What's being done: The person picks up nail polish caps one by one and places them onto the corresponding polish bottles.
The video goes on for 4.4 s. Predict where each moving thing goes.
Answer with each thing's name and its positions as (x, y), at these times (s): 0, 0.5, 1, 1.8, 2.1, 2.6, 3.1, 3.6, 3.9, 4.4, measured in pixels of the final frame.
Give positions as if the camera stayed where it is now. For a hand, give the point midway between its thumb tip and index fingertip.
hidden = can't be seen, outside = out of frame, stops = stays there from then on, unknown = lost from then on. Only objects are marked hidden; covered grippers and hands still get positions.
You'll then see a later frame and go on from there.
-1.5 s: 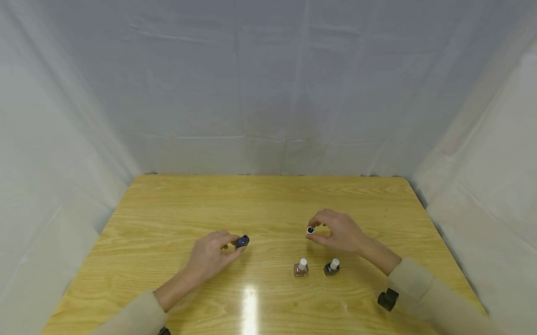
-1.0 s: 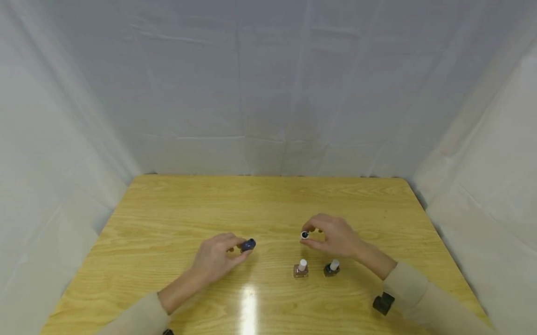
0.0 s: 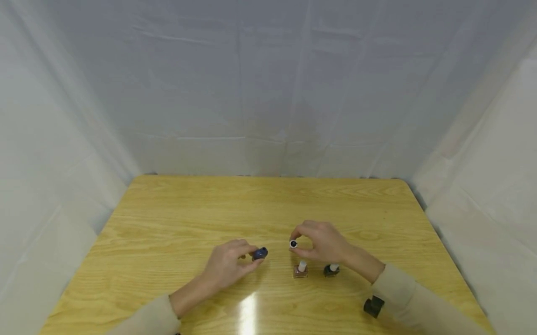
dark blue nail polish bottle: (260, 253) (261, 255) (262, 256) (262, 258) (263, 258) (264, 260) stops
white nail polish cap with brush: (294, 244) (291, 247) (292, 247) (293, 249) (293, 250) (291, 250) (289, 251) (288, 253) (285, 254) (282, 257)
right hand: (284, 243) (282, 246) (283, 246) (283, 249) (283, 249) (281, 249) (279, 250) (277, 253) (275, 254) (273, 256)

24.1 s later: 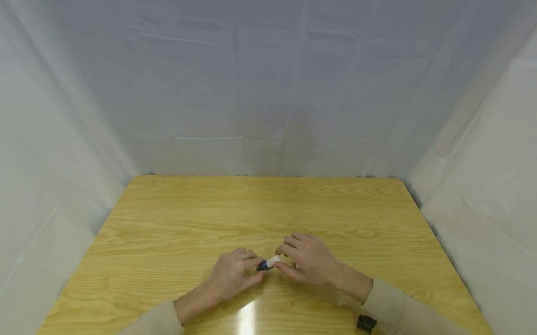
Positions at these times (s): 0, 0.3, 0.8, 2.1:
right hand: (269, 257) (268, 256) (264, 254) (258, 258)

